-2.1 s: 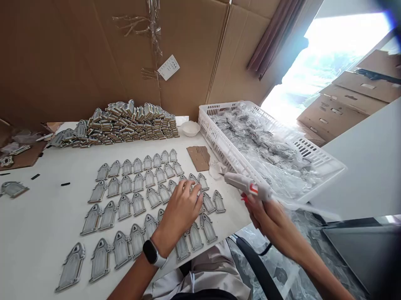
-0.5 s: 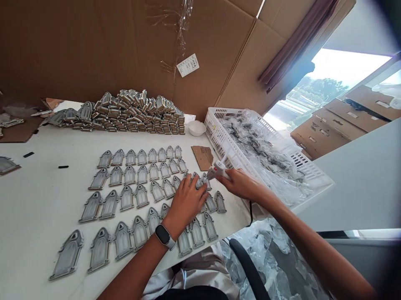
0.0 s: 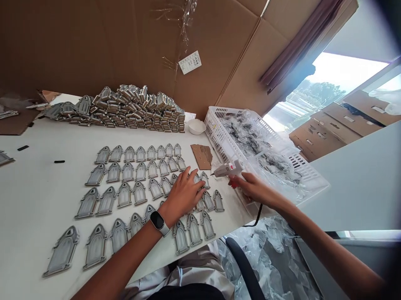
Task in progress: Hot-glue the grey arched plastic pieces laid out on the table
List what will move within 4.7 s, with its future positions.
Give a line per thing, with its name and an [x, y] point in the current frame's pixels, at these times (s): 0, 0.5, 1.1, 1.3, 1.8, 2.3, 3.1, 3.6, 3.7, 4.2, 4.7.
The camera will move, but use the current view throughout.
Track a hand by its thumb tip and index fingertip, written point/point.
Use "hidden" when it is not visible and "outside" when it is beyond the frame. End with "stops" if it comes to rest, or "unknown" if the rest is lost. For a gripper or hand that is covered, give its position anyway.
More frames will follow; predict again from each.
white hot glue gun with red trigger: [229, 170] [228, 178] [227, 179] [227, 180] [222, 175] [219, 180] [239, 177] [221, 174] [219, 173] [216, 172] [207, 170]
left hand: [203, 188]/[204, 184] [204, 189]/[204, 182] [203, 189]/[204, 182] [203, 189]/[204, 182] [203, 189]/[204, 182] [203, 189]/[204, 182] [200, 188]/[203, 174] [195, 192]/[198, 181] stops
right hand: [228, 174]/[233, 186] [226, 183]/[228, 195] [226, 184]/[229, 197] [225, 184]/[232, 198] [221, 182]/[228, 192] [222, 188]/[222, 185] [239, 184]/[242, 198] [220, 177]/[217, 192] [218, 177]/[216, 193] [214, 177]/[216, 191] [207, 177]/[213, 181]

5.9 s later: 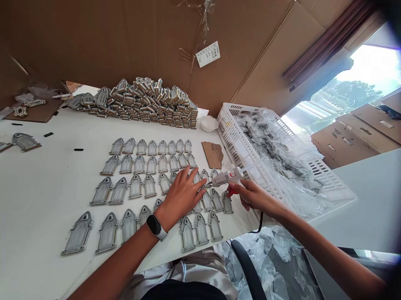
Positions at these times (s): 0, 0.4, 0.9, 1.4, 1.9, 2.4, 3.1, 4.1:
white hot glue gun with red trigger: [229, 177] [228, 177] [221, 179] [222, 168] [214, 168] [215, 167] [209, 166] [220, 176]
left hand: [204, 190]/[205, 180] [204, 190]/[206, 180] [204, 190]/[205, 180] [197, 191]/[196, 180] [196, 191]/[196, 180] [196, 191]/[196, 180] [196, 191]/[197, 181] [193, 186]/[196, 182]
right hand: [228, 181]/[231, 195] [227, 182]/[235, 196] [225, 186]/[229, 186] [220, 173]/[220, 185] [213, 172]/[214, 184] [213, 173]/[217, 183] [208, 172]/[218, 178] [218, 180]/[218, 192]

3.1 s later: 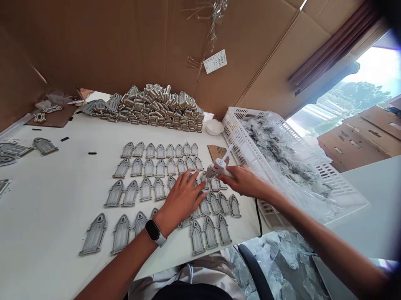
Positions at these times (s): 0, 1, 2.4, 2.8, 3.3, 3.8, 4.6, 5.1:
white hot glue gun with red trigger: [217, 169] [228, 179] [226, 179] [221, 173] [211, 173] [208, 172] [222, 174] [216, 179]
left hand: [205, 194]/[204, 183] [202, 188]/[204, 184] [200, 189]/[203, 185] [192, 189]/[193, 186] [192, 191]/[193, 186] stops
right hand: [217, 175]/[225, 181] [227, 183]/[226, 195] [225, 187]/[233, 193] [220, 180]/[221, 191] [209, 177]/[212, 189] [207, 179]/[216, 187] [221, 181]/[224, 192] [215, 185]/[219, 196]

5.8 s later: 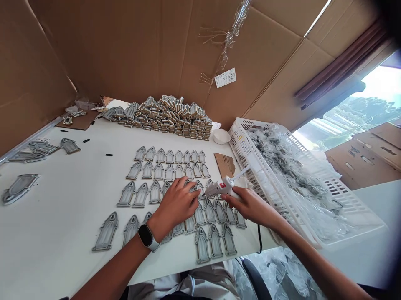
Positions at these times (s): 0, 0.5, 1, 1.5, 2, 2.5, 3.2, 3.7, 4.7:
white hot glue gun with red trigger: [221, 188] [222, 186] [209, 181] [208, 180] [211, 179] [215, 187] [205, 189] [209, 182] [192, 181]
left hand: [196, 197]/[200, 193] [190, 197]/[195, 194] [182, 200]/[190, 195] [183, 201]/[191, 195] [184, 201]/[190, 196] [182, 200]/[190, 196] [182, 199]/[190, 196] [170, 195]/[179, 194] [172, 199]/[181, 195]
right hand: [221, 194]/[231, 205] [221, 195]/[226, 198] [208, 187]/[210, 196] [207, 186]/[215, 194] [208, 186]/[217, 192] [214, 192]/[216, 204] [207, 196]/[217, 199] [211, 191]/[215, 197] [192, 189]/[201, 191]

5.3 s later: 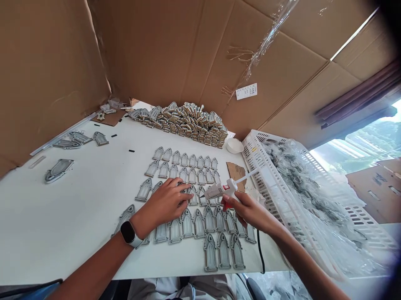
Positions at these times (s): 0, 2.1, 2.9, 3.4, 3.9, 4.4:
white hot glue gun with red trigger: [222, 190] [282, 220] [382, 279] outside [364, 262] [281, 201]
left hand: [186, 199]/[193, 199] [187, 197]/[193, 197] [187, 195]/[193, 194] [198, 204]/[207, 197] [175, 210]/[193, 201] [174, 205]/[183, 196]
right hand: [223, 194]/[226, 209] [278, 226]/[267, 232] [376, 291]/[341, 281] outside/[379, 299] [375, 274]/[315, 248] [288, 208]/[264, 219]

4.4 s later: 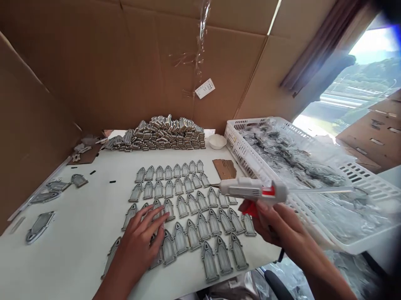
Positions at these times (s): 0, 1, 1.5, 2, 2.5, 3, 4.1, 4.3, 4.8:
white hot glue gun with red trigger: [254, 193] [197, 205] [196, 205] [184, 204] [202, 199] [233, 171] [374, 238] [321, 224] [257, 217]
left hand: [161, 226]/[170, 214] [162, 231]/[170, 219] [162, 231]/[171, 219] [161, 231]/[170, 219] [163, 230]/[171, 220] [163, 225]/[172, 222] [171, 211]/[165, 204] [173, 212]/[163, 203] [176, 211]/[171, 206]
right hand: [255, 201]/[246, 215] [193, 210]/[211, 227] [193, 211]/[212, 230] [178, 212]/[202, 219] [197, 213]/[215, 212] [230, 186]/[260, 207] outside/[370, 287] [341, 256]/[322, 265] [263, 230]/[247, 236]

